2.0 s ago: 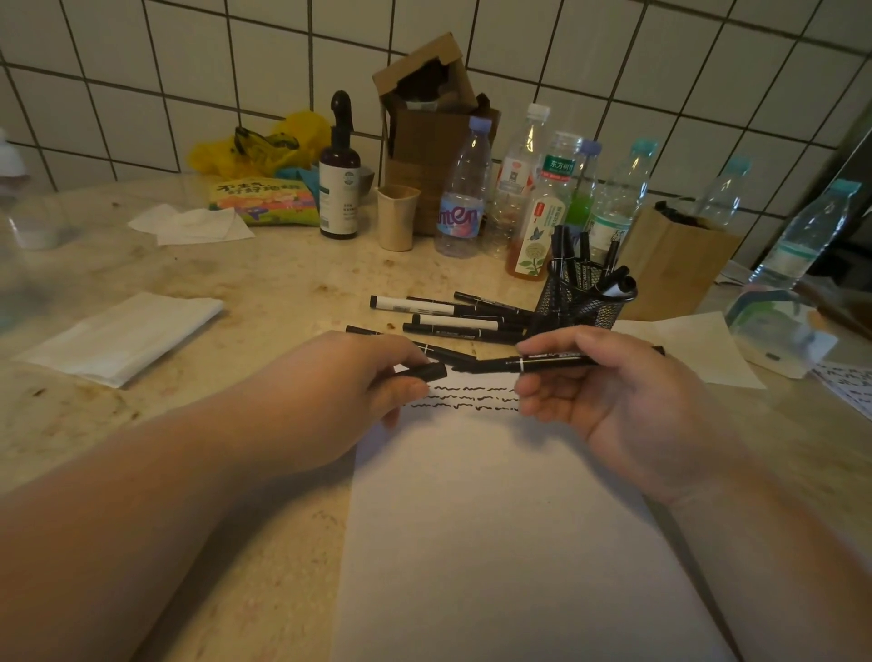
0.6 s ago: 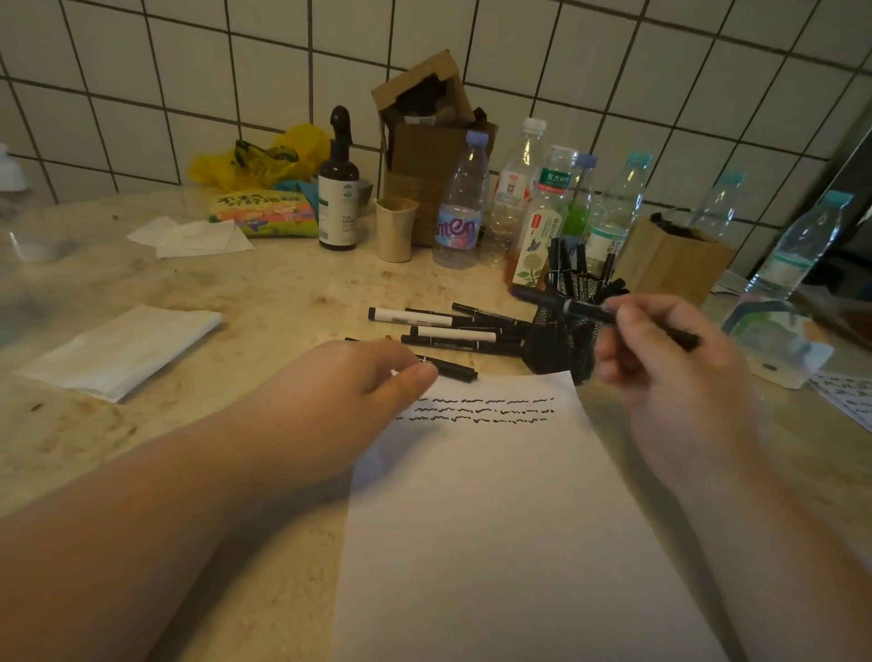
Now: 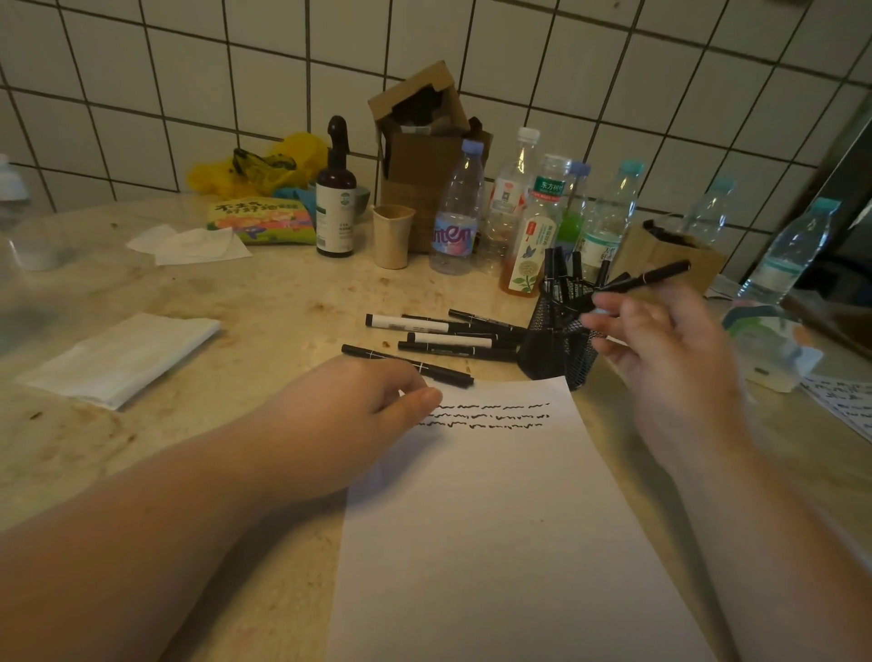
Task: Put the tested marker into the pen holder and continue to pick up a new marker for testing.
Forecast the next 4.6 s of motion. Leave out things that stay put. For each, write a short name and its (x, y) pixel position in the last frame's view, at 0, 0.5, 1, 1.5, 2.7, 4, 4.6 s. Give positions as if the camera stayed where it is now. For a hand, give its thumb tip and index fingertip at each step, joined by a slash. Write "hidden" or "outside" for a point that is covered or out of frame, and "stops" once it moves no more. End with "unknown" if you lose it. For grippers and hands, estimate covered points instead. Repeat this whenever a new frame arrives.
black marker: (627, 285) (611, 282) (573, 286) (588, 288) hidden hidden hidden
black marker: (407, 366) (407, 366) (407, 366) (407, 349) (459, 403) (482, 403) (493, 372)
left hand: (439, 387)/(431, 403) (438, 389)/(432, 401) (434, 393)/(431, 406) (423, 396)/(424, 408) (376, 333)/(382, 353) (394, 364)/(387, 398) (389, 380)/(400, 394)
right hand: (629, 305)/(630, 274) (625, 281)/(613, 282) (562, 270)/(567, 249) (435, 363)/(446, 365) (438, 378)/(415, 402) (460, 390)/(442, 403) (489, 354)/(467, 358)

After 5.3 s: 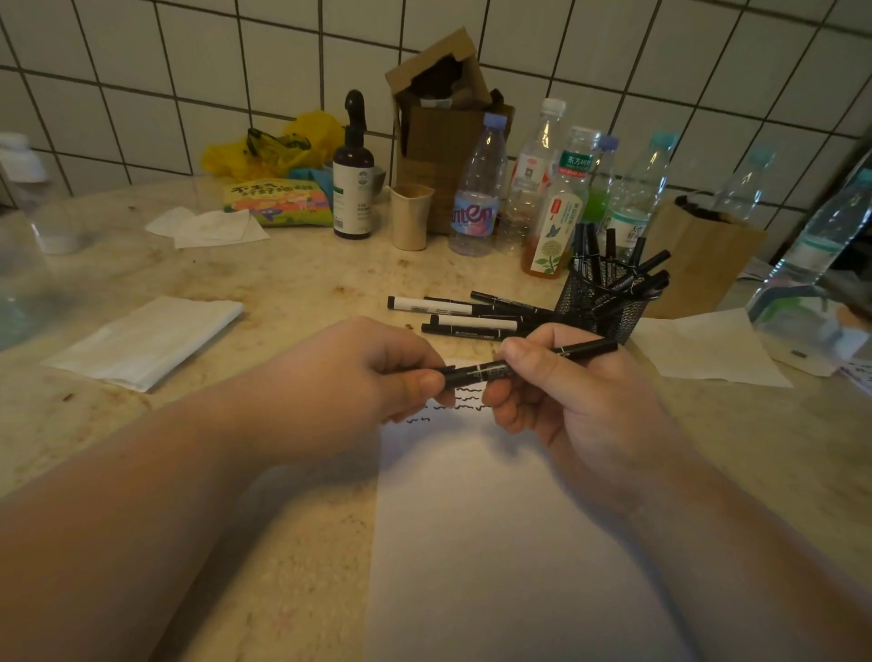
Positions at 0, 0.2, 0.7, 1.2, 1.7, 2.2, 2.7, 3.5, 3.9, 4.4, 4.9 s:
black marker: (515, 366) (544, 324) (658, 286) (621, 274) hidden hidden hidden hidden hidden hidden hidden
black marker: (511, 304) (511, 304) (511, 304) (511, 304) (511, 304) (479, 305) (448, 306) (527, 238) (637, 428) (654, 454) (531, 344)
white marker with black cap: (440, 306) (440, 306) (440, 306) (440, 306) (440, 306) (430, 314) (439, 339) stops
black marker: (476, 306) (476, 306) (476, 306) (476, 306) (476, 306) (458, 315) (440, 325) (451, 324) stops
white paper sheet with scribbles: (504, 520) (504, 520) (504, 520) (540, 483) (505, 521) stops
left hand: (444, 372)/(456, 395) (445, 346)/(451, 345) (423, 361)/(423, 373) (418, 359)/(423, 373) (419, 360)/(425, 369) (420, 362)/(427, 373) (415, 358)/(425, 374) (426, 374)/(428, 392) (424, 376)/(423, 388) (408, 368)/(418, 383) (481, 389)/(482, 393)
right hand: (513, 345)/(501, 364) (564, 298)/(538, 307) (674, 264)/(660, 259) (632, 217)/(626, 202) (480, 331)/(482, 306) (474, 328)/(471, 305) (481, 324)/(457, 324) (528, 233)/(509, 229) (608, 395)/(591, 395) (609, 392)/(590, 397) (548, 342)/(552, 307)

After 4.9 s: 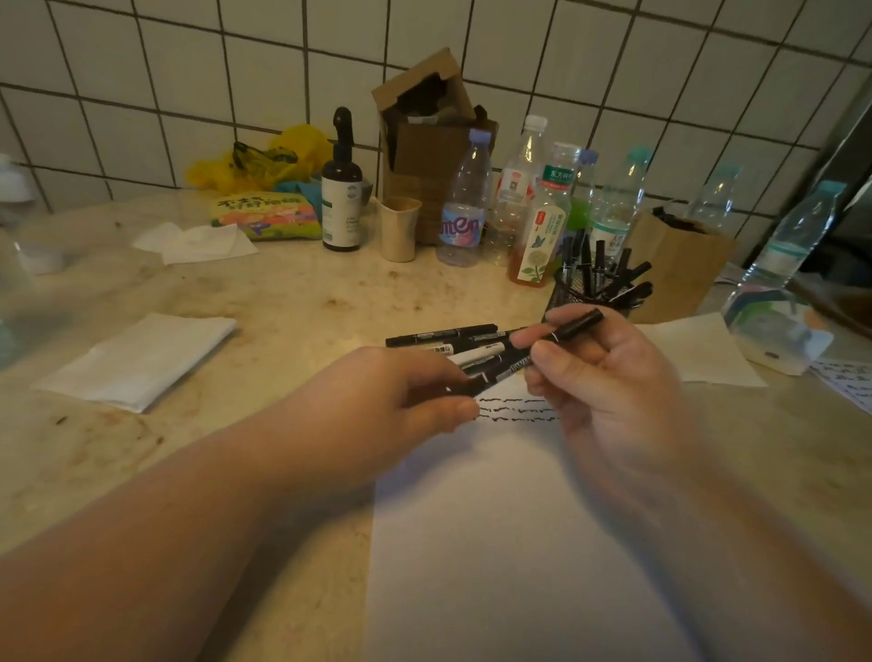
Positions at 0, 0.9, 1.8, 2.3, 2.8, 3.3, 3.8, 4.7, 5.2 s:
black marker: hidden hidden hidden (587, 408) (595, 395) hidden hidden (630, 232) hidden
left hand: (477, 398)/(477, 403) (420, 366)/(415, 392) (423, 372)/(414, 395) (419, 373)/(432, 378) (423, 370)/(438, 373) (450, 387)/(439, 421) (451, 386)/(453, 400) (418, 395)/(425, 420) (419, 391)/(428, 408)
right hand: (540, 352)/(542, 318) (504, 388)/(491, 405) (501, 392)/(491, 412) (547, 343)/(523, 359) (542, 351)/(526, 358) (514, 365)/(508, 375) (552, 342)/(520, 354) (623, 200)/(629, 175) (486, 361)/(474, 351)

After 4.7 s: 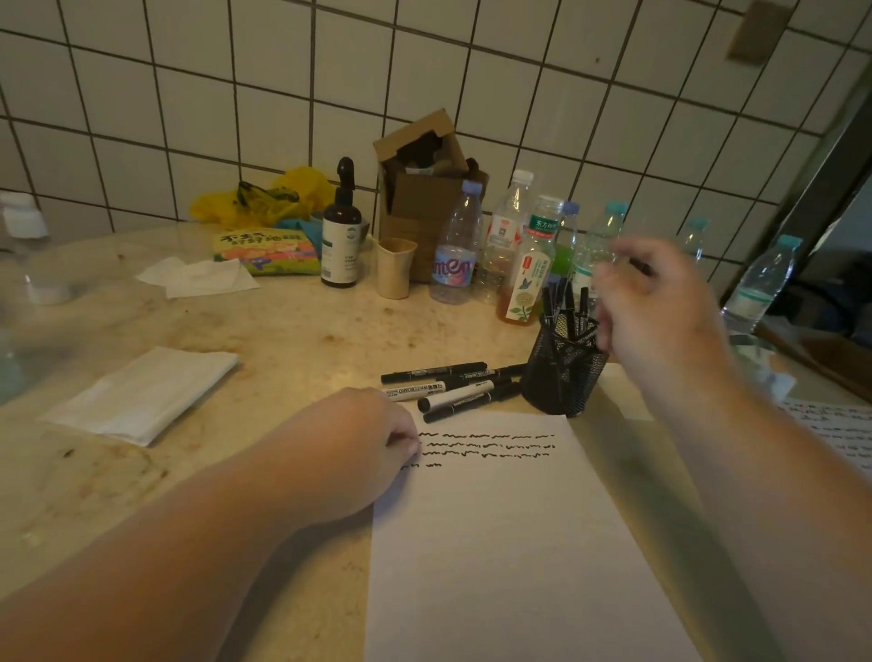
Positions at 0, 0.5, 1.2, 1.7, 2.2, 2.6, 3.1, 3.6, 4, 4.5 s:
black marker: (473, 403) (472, 410) (542, 401) (534, 433) (546, 427) (527, 440) (534, 437) (548, 418) (508, 421) (518, 430)
left hand: (413, 433)/(419, 456) (414, 429)/(421, 445) (445, 425)/(445, 427) (468, 451)/(463, 473) (420, 395)/(406, 427) (421, 411)/(407, 438) (422, 410)/(406, 439) (432, 423)/(433, 417) (440, 429)/(444, 418) (451, 439)/(446, 468)
right hand: (600, 261)/(605, 239) (477, 399)/(465, 389) (515, 397)/(501, 402) (512, 408)/(491, 430) (523, 403)/(505, 432) (499, 428)/(490, 446) (506, 428)/(494, 443) (524, 398)/(516, 411) (521, 405)/(501, 409) (516, 401)/(505, 427)

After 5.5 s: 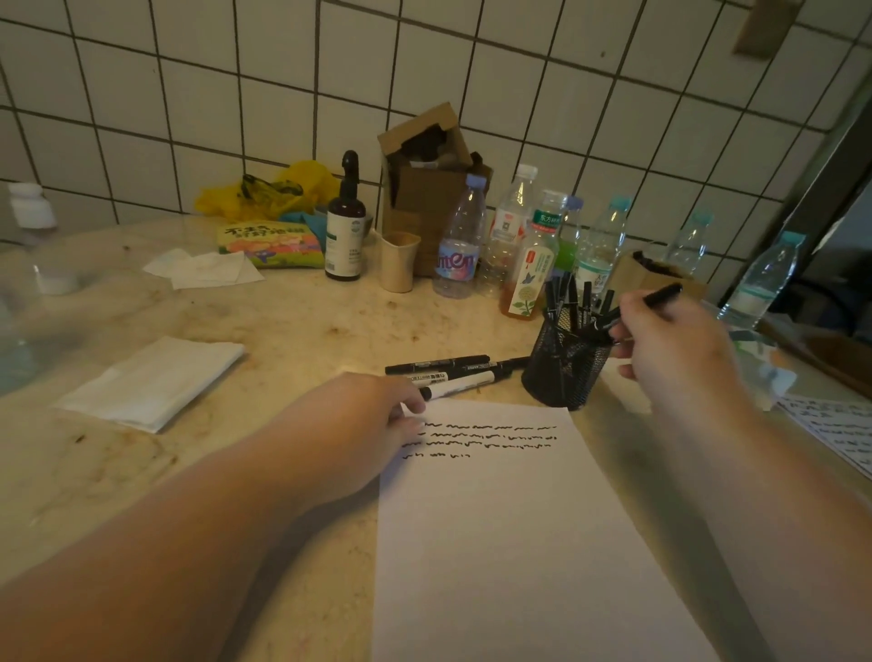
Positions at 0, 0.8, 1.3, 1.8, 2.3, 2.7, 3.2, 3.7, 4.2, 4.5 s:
white marker with black cap: (463, 384) (457, 391) (546, 405) (548, 416) (570, 414) (547, 430) (545, 431) (553, 424) (507, 421) (502, 434)
left hand: (423, 412)/(429, 402) (421, 405)/(425, 406) (435, 409)/(440, 415) (489, 423)/(495, 429) (439, 378)/(436, 401) (426, 408)/(420, 417) (426, 407)/(418, 417) (438, 417)/(440, 415) (449, 422)/(458, 418) (445, 426)/(448, 434)
right hand: (636, 286)/(626, 288) (459, 384)/(448, 377) (520, 383)/(514, 378) (534, 394)/(518, 414) (542, 392)/(531, 416) (514, 423)/(512, 438) (513, 424)/(509, 438) (516, 410)/(516, 427) (530, 413)/(499, 412) (517, 421)/(494, 426)

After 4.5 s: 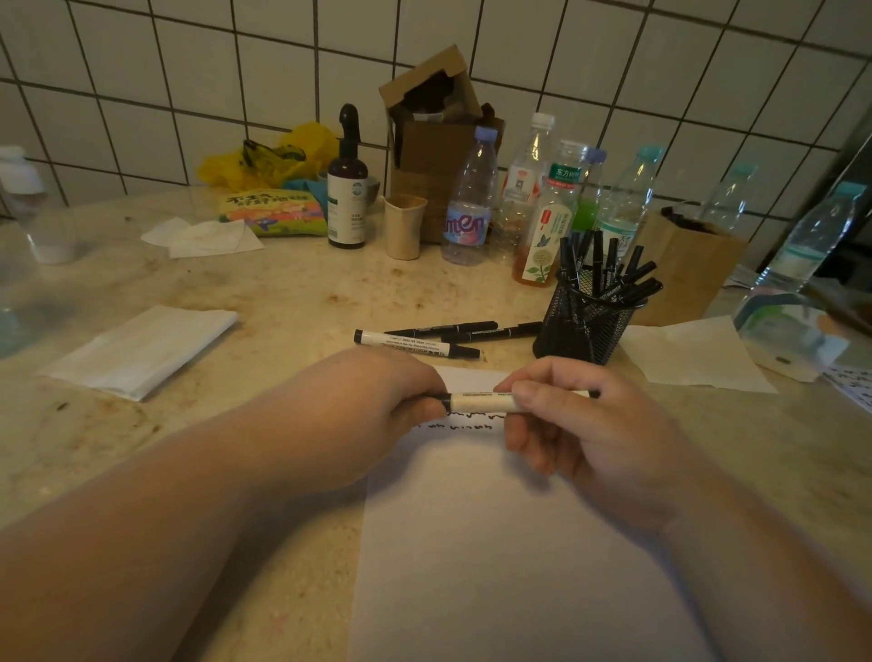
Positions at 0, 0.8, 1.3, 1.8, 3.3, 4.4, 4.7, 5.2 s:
white marker with black cap: (501, 403) (541, 352) (654, 266) (612, 279) (614, 286) stops
white marker with black cap: (417, 344) (417, 344) (417, 344) (417, 344) (545, 396) (568, 391) (580, 388) (544, 374)
left hand: (441, 395)/(446, 404) (442, 379)/(456, 360) (420, 381)/(425, 379) (419, 379)/(426, 380) (448, 406)/(429, 439) (424, 373)/(417, 383) (425, 372)/(418, 382) (443, 390)/(446, 383)
right hand: (518, 389)/(494, 395) (560, 342)/(543, 348) (677, 240)/(666, 247) (599, 245)/(624, 222) (549, 375)/(513, 387) (534, 384)/(531, 402) (546, 382)/(542, 402) (555, 353)/(509, 368)

